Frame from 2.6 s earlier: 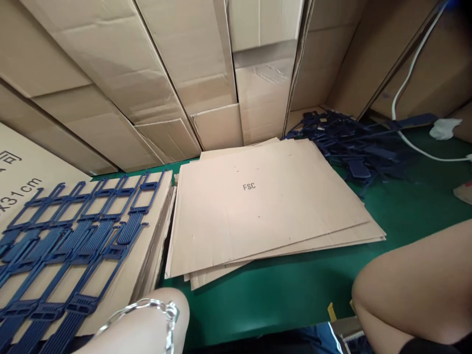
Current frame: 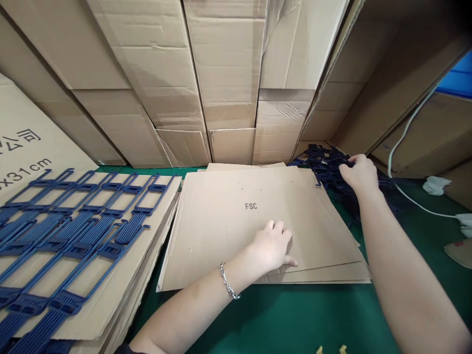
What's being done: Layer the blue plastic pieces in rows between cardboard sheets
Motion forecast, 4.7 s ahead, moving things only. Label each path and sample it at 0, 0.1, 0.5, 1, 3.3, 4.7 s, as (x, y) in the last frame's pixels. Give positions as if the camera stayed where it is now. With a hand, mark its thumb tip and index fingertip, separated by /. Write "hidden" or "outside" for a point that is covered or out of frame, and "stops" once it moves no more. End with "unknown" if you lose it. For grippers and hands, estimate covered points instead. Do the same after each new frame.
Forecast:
bunch of blue plastic pieces: hidden hidden (321, 162) (320, 162) hidden (292, 145)
blue plastic piece with ribbed paddle: hidden hidden hidden hidden (297, 210) (220, 203)
blue plastic piece with ribbed paddle: hidden hidden hidden hidden (328, 107) (306, 116)
left hand: (304, 266)/(289, 240) (304, 267)/(288, 240) (302, 269)/(287, 243) (304, 266)/(286, 242) (258, 223)/(242, 177) (226, 207)/(228, 187)
right hand: (340, 167)/(349, 162) (325, 158)/(341, 154) unknown

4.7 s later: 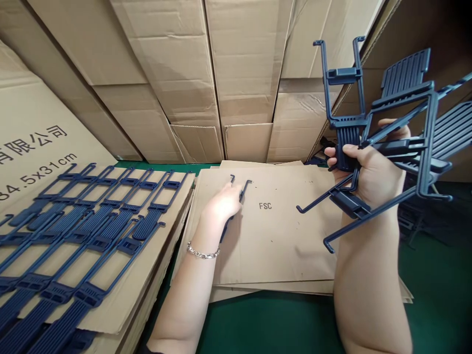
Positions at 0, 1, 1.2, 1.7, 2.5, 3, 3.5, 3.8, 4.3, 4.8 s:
bunch of blue plastic pieces: (398, 143) (388, 141) (386, 143) (400, 144) (401, 143) (385, 146) (357, 150) (317, 171) (332, 164) (335, 158)
blue plastic piece with ribbed paddle: (235, 202) (219, 198) (222, 197) (226, 192) (217, 191) (219, 183) (218, 185) stops
blue plastic piece with ribbed paddle: (346, 106) (332, 109) (328, 110) (341, 106) (347, 108) (328, 114) (302, 135) (263, 180) (262, 185) (256, 182)
left hand: (241, 206)/(243, 184) (254, 223)/(240, 191) (258, 222)/(243, 189) (254, 214)/(243, 189) (232, 212)/(228, 197) (232, 201)/(229, 188) (223, 180)/(233, 164) (235, 183)/(243, 144) (248, 187)/(248, 183) (231, 187)/(248, 179)
right hand: (349, 152)/(380, 127) (341, 153)/(367, 126) (339, 154)/(366, 128) (349, 153)/(379, 124) (353, 153)/(383, 127) (339, 155)/(364, 131) (318, 164)/(332, 139) (291, 189)/(284, 167) (304, 179)/(303, 159) (304, 173)/(307, 156)

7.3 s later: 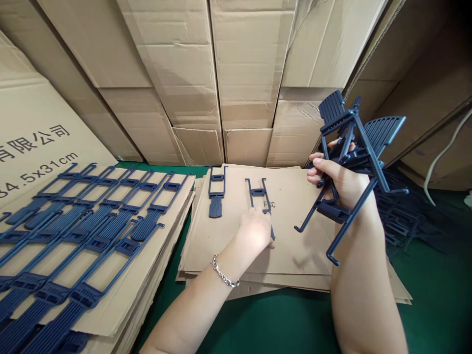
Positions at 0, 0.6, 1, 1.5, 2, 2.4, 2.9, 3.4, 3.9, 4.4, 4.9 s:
bunch of blue plastic pieces: (354, 157) (359, 156) (352, 157) (355, 157) (352, 156) (349, 157) (343, 160) (332, 164) (298, 195) (293, 193) (288, 180)
blue plastic piece with ribbed paddle: (260, 208) (243, 194) (239, 191) (238, 191) (239, 191) (239, 191) (238, 190) (236, 190) (234, 190) stops
blue plastic piece with ribbed paddle: hidden hidden hidden hidden hidden hidden hidden hidden (321, 226) (323, 217) (320, 201)
left hand: (273, 248)/(267, 223) (258, 222)/(249, 211) (250, 218)/(244, 208) (241, 223)/(244, 195) (221, 210)/(226, 197) (232, 199)/(234, 194) (247, 213)/(241, 196) (245, 209)/(241, 198) (255, 184)/(266, 163) (278, 196)/(289, 174) (263, 202)/(275, 172)
right hand: (314, 162)/(331, 150) (319, 161)/(332, 151) (313, 163)/(325, 154) (316, 163)/(329, 149) (313, 165)/(326, 154) (311, 165)/(322, 156) (307, 167)/(316, 159) (298, 170)/(304, 159) (280, 228)/(278, 213) (283, 196)/(291, 231) (293, 170)/(273, 198)

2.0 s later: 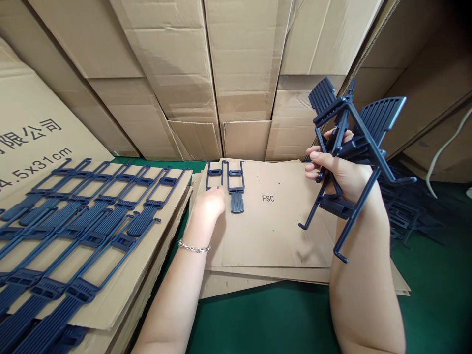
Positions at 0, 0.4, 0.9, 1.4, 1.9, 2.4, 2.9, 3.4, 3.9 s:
bunch of blue plastic pieces: (353, 146) (350, 147) (343, 150) (331, 155) (296, 188) (291, 185) (286, 172) (181, 163) (184, 163)
blue plastic piece with ribbed paddle: (236, 186) (236, 186) (235, 185) (233, 184) (230, 184) (225, 183) stops
blue plastic piece with ribbed paddle: hidden hidden hidden hidden (319, 220) (321, 210) (319, 194) (301, 194) (269, 191)
left hand: (219, 206)/(224, 192) (229, 194)/(232, 189) (245, 208)/(239, 191) (243, 204)/(239, 192) (252, 177)/(263, 155) (275, 190)/(287, 167) (260, 195)/(272, 164) (184, 159)/(183, 141) (187, 158)/(185, 142)
right hand: (312, 156)/(325, 144) (310, 156)/(321, 147) (305, 159)/(315, 150) (296, 162)/(302, 151) (277, 222)/(275, 207) (279, 188)/(288, 224) (291, 161)/(270, 191) (303, 184)/(297, 175) (279, 192)/(274, 187)

